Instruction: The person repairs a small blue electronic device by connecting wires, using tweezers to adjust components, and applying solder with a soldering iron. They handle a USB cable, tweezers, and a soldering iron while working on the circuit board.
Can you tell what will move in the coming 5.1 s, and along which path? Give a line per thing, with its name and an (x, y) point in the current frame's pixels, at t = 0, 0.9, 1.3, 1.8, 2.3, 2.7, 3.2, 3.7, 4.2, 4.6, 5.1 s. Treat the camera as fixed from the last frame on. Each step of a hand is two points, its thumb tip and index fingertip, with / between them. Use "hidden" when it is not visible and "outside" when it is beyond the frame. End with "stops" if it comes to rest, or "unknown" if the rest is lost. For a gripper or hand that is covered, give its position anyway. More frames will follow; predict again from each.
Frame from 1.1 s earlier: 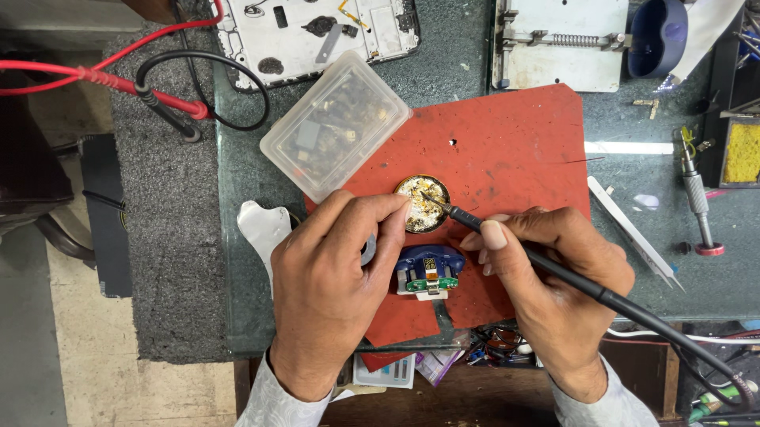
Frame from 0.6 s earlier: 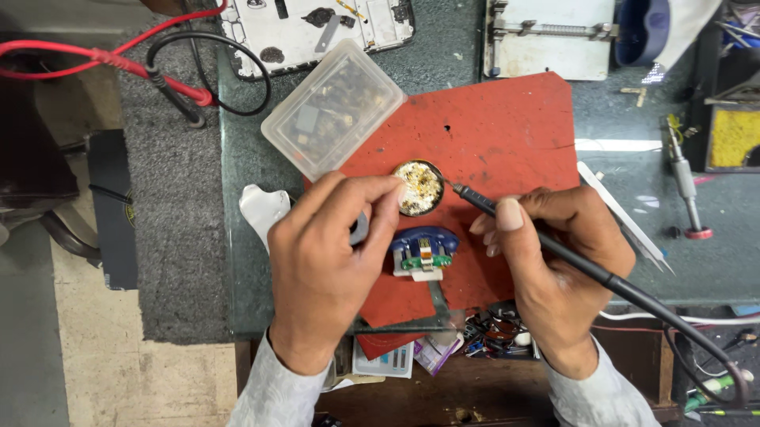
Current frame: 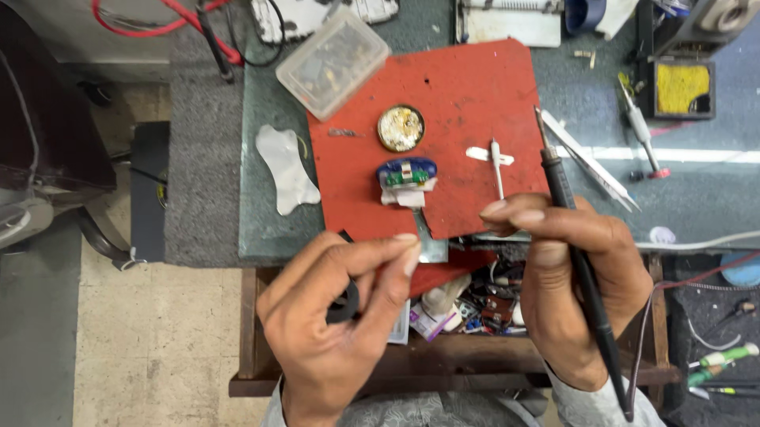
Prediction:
black soldering iron: (577, 255) (568, 337) (556, 343) (541, 318) (569, 246) (563, 231) (536, 239) (510, 247) (495, 244) stops
small black spool of thin wire: (340, 301) (405, 380) (401, 374) (394, 365) (361, 237) (363, 227) (359, 220) stops
left hand: (406, 254)/(398, 236) (473, 348)/(460, 321) (475, 355)/(462, 322) (443, 319)/(440, 305) (400, 197)/(394, 197) (402, 187)/(395, 190) (400, 179)/(394, 177) (397, 178)/(390, 171) stops
right hand: (544, 240)/(540, 221) (502, 322)/(537, 316) (492, 325)/(522, 325) (486, 304)/(508, 292) (548, 238)/(542, 195) (555, 225)/(533, 177) (495, 197)/(509, 193) (465, 203)/(467, 186) (440, 193)/(446, 180) stops

